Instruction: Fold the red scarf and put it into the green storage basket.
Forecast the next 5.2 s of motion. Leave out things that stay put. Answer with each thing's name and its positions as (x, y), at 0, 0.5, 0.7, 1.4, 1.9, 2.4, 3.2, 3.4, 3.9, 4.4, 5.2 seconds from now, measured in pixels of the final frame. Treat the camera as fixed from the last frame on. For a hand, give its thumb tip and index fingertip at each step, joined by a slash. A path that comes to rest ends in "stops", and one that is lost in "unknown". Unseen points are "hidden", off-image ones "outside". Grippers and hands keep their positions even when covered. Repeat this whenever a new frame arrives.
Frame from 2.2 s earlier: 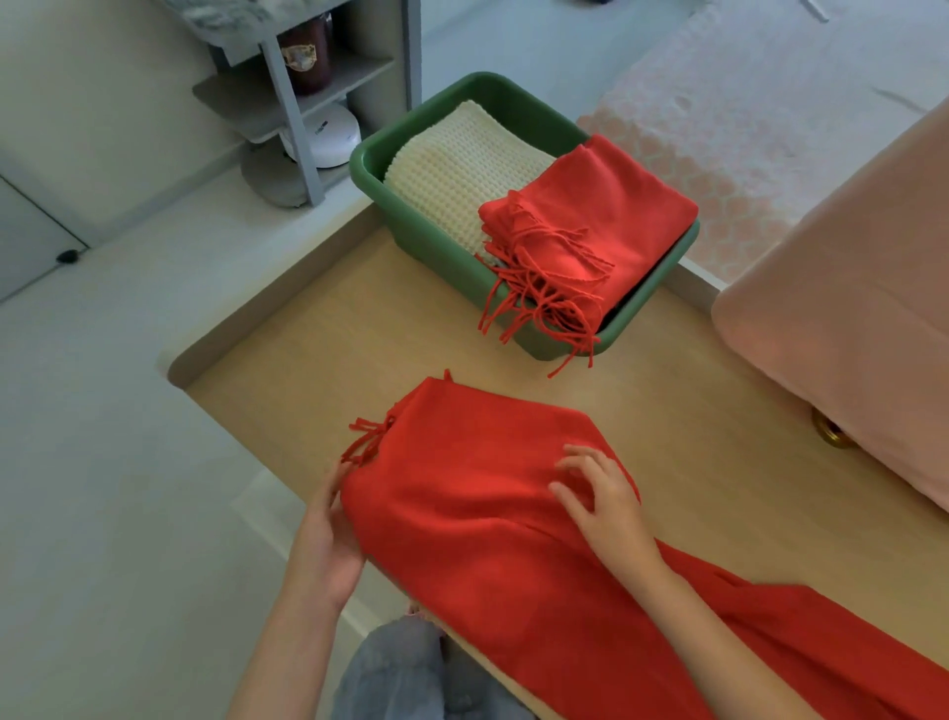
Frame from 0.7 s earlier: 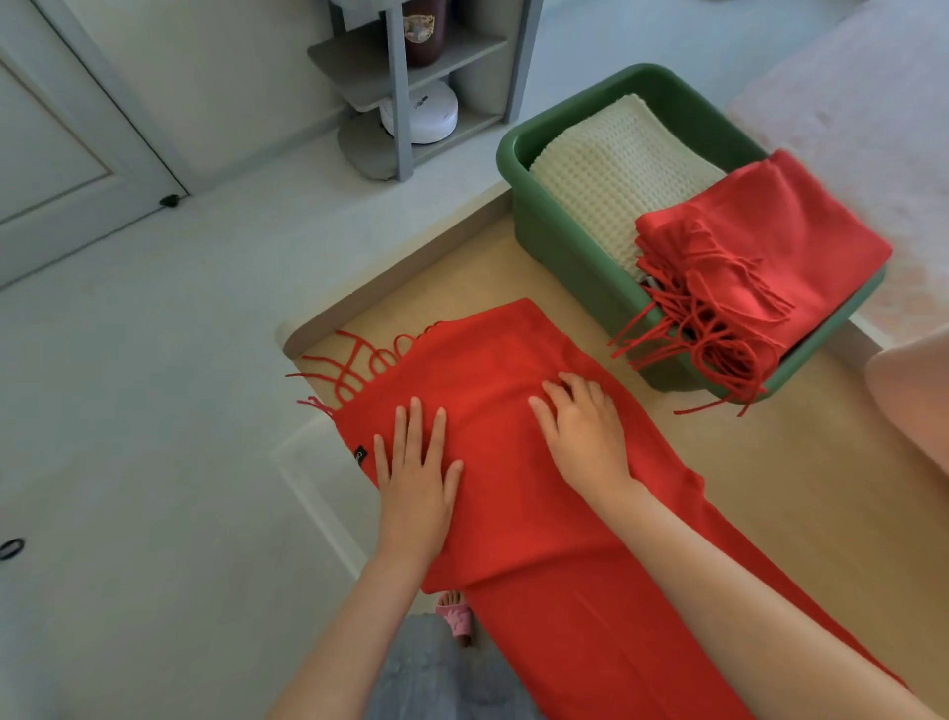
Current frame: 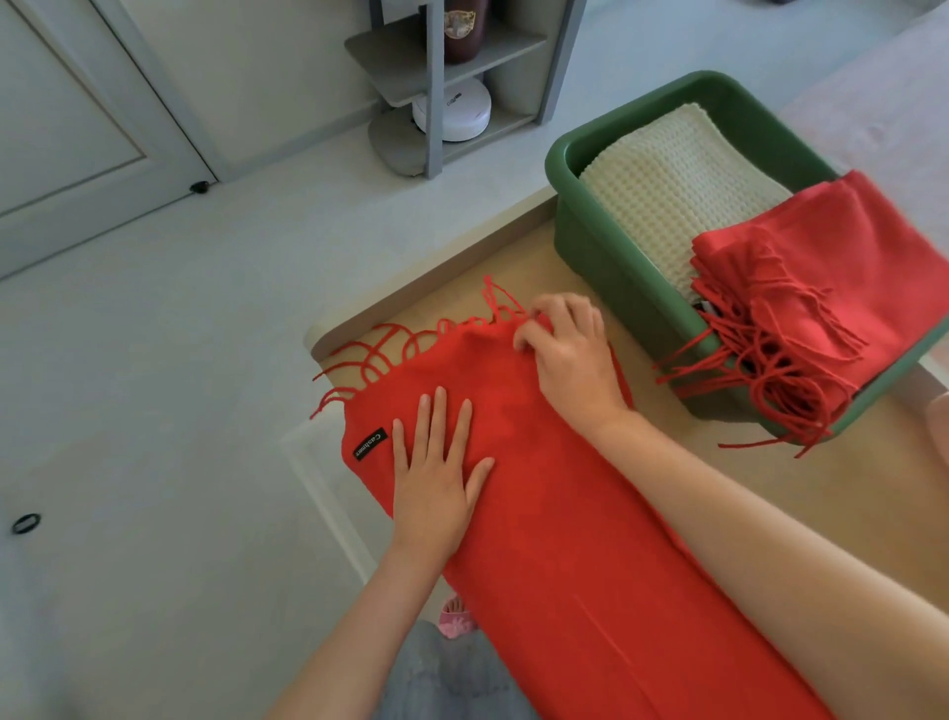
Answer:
red fringed scarf: (608, 594) (623, 588) (605, 576) (637, 608) (703, 685) (755, 707) outside outside outside outside outside
left hand: (486, 454)/(460, 404) (481, 435)/(457, 385) (479, 436)/(459, 383) (472, 414)/(446, 366) (637, 586)/(640, 526) (684, 661)/(692, 593) outside outside outside outside outside
right hand: (541, 342)/(529, 345) (514, 388)/(531, 338) (520, 311)/(544, 268) (526, 410)/(541, 362) (751, 550)/(788, 516) outside/(883, 689) outside outside outside outside outside

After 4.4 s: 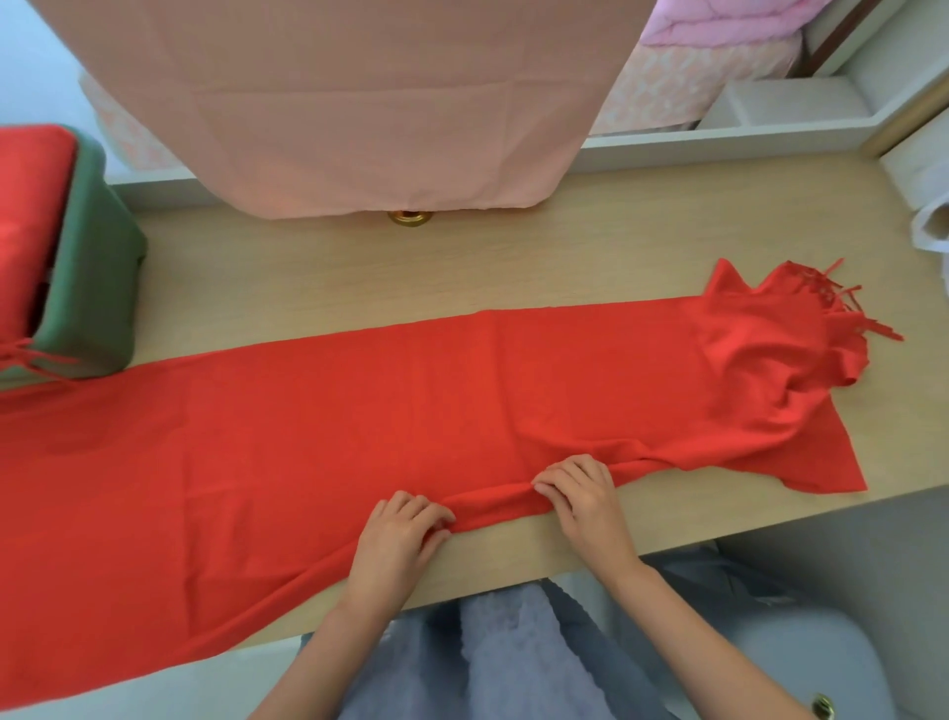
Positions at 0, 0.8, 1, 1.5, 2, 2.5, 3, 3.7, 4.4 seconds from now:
red fringed scarf: (385, 430) (374, 456) (376, 456) (368, 466) (414, 464) (496, 437) (512, 441) (516, 439) (548, 432)
left hand: (448, 531)/(449, 524) (437, 578)/(444, 575) (447, 583)/(451, 570) (440, 578)/(447, 558) (616, 555)/(623, 528) (655, 486)/(651, 484) (621, 458)/(638, 472) (655, 472)/(645, 447) (676, 428)/(648, 385)
right hand: (542, 480)/(538, 485) (534, 561)/(536, 531) (537, 589)/(540, 552) (541, 568)/(547, 573) (697, 506)/(708, 462) (770, 429)/(767, 435) (808, 451)/(807, 445) (791, 496)/(781, 495) (829, 372)/(868, 376)

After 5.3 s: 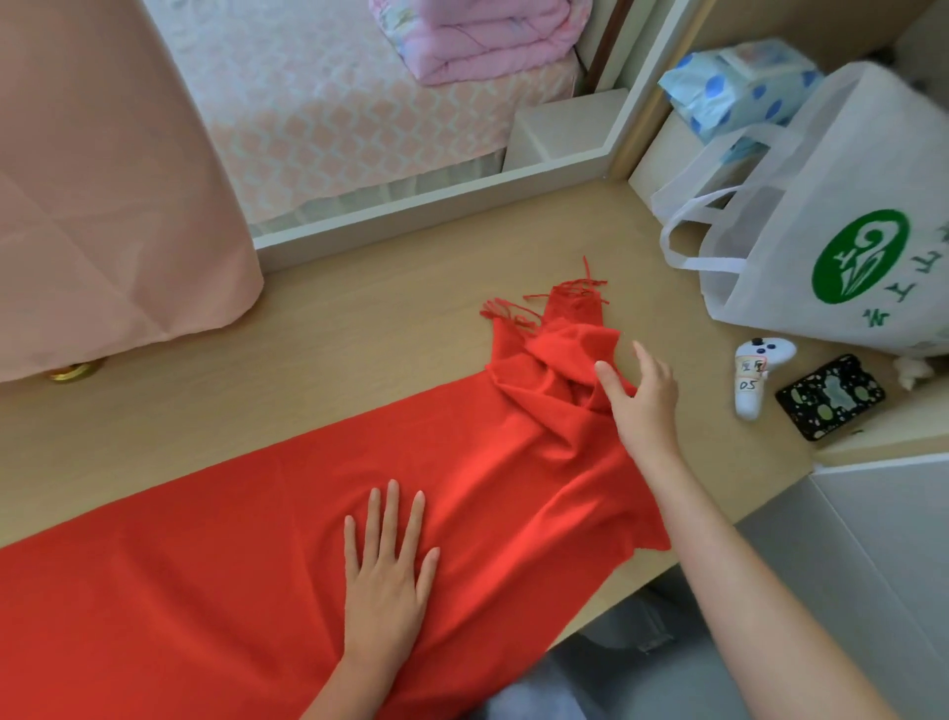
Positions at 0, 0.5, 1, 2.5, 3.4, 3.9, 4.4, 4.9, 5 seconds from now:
red fringed scarf: (304, 572) (318, 555) (363, 533) (544, 476) (535, 488) (552, 481) (492, 477) (478, 464) (462, 464)
left hand: (429, 541)/(413, 502) (460, 497)/(449, 448) (497, 437)/(490, 397) (627, 277)/(652, 260) (599, 423)/(585, 381) (608, 373)/(602, 351) (588, 413)/(564, 369) (545, 435)/(567, 433) (519, 470)/(542, 442)
right hand: (596, 364)/(627, 345) (604, 384)/(608, 389) (645, 387)/(664, 394) (772, 477)/(812, 468) (701, 437)/(755, 417) (742, 383)/(746, 381) (674, 413)/(687, 416) (657, 397)/(660, 394) (637, 401)/(639, 397)

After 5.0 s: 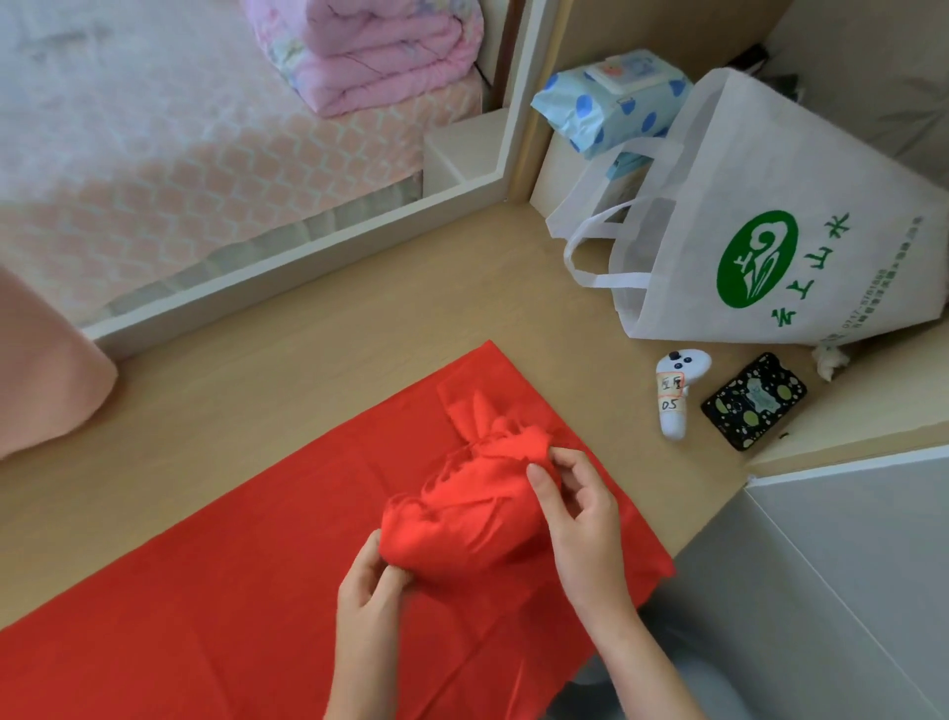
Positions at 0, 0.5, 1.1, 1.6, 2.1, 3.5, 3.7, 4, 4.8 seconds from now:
red fringed scarf: (334, 579) (210, 673) outside outside outside outside outside outside outside
left hand: (416, 559)/(429, 532) (342, 619)/(318, 623) outside (330, 719)/outside outside outside outside unknown
right hand: (530, 465)/(531, 462) (438, 501)/(433, 475) (266, 496)/(250, 479) (255, 541)/(255, 512) (82, 557)/(58, 530) outside outside unknown

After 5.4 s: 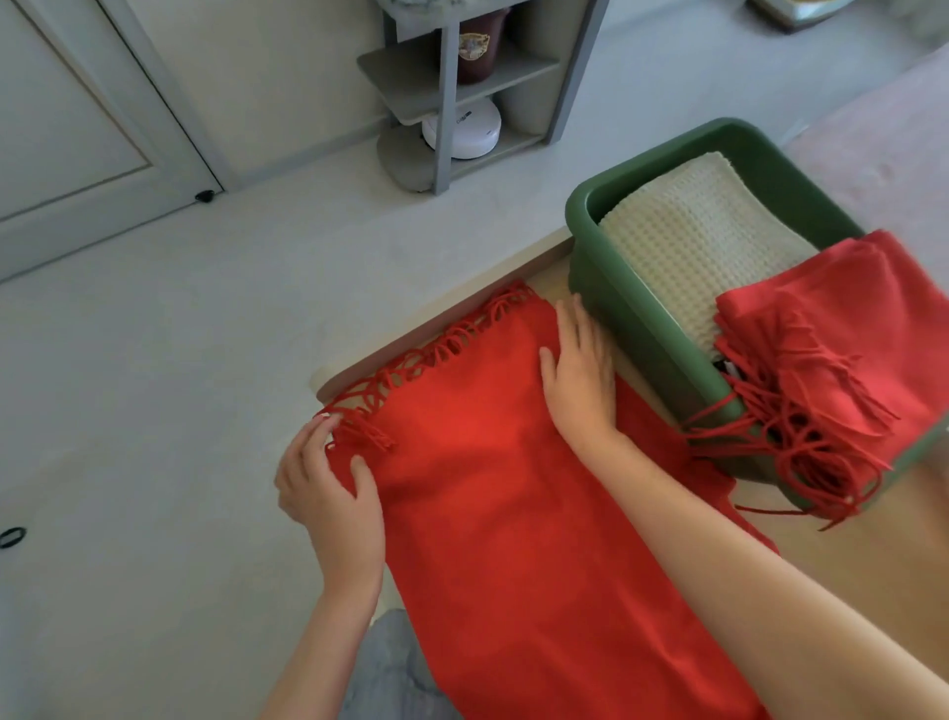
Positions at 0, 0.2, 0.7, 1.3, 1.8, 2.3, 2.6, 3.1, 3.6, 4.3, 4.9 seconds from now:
red fringed scarf: (541, 534) (572, 546) (575, 563) (640, 639) outside outside outside outside outside outside outside
left hand: (352, 460)/(334, 420) (480, 470)/(485, 423) (529, 525)/(510, 458) (620, 668)/(620, 595) outside outside/(791, 693) outside/(756, 712) outside/(708, 671) outside/(847, 658) outside/(867, 660) outside
right hand: (547, 350)/(564, 306) (533, 430)/(559, 384) (576, 498)/(610, 451) (667, 600)/(691, 545) outside/(846, 669) (929, 663)/(924, 626) (816, 547)/(827, 534) (834, 538)/(852, 528) outside outside outside

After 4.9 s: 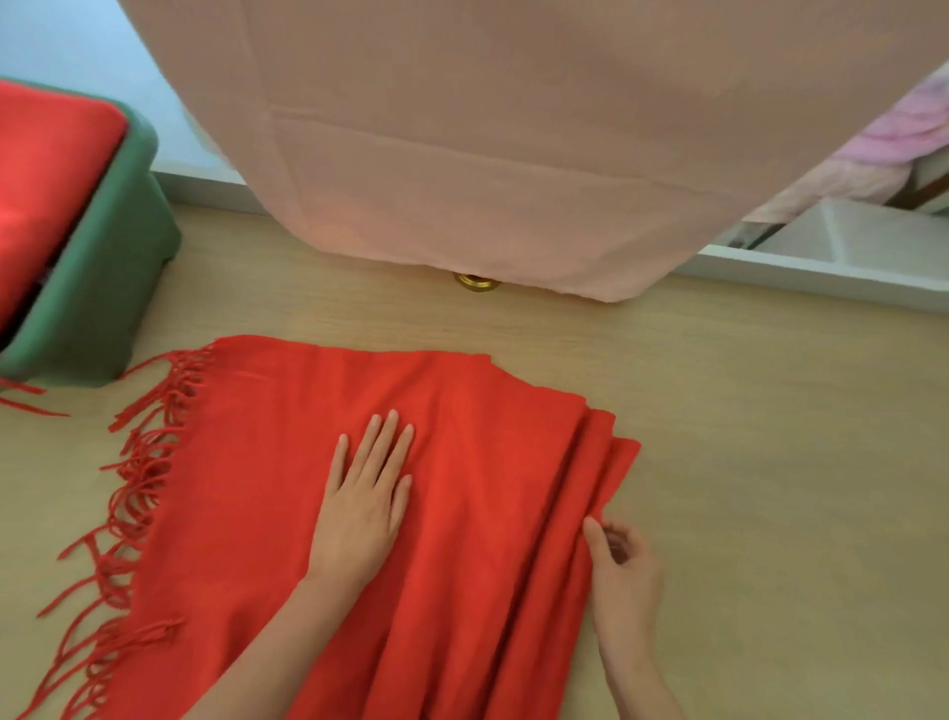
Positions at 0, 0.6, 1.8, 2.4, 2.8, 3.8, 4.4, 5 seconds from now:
red fringed scarf: (378, 534) (390, 529) (451, 525) (421, 533) (424, 525) (451, 527) (463, 523) (483, 521)
left hand: (403, 474)/(405, 425) (404, 471)/(404, 422) (410, 475)/(405, 423) (408, 473)/(404, 423) (408, 473)/(404, 423) (411, 473)/(402, 422) (489, 557)/(478, 498) (487, 560)/(481, 502)
right hand: (585, 523)/(588, 524) (588, 443)/(584, 438) (703, 461)/(693, 456) (651, 452)/(652, 444) (708, 453)/(703, 455) (809, 545)/(780, 547) (783, 581)/(771, 576) (861, 594)/(888, 591)

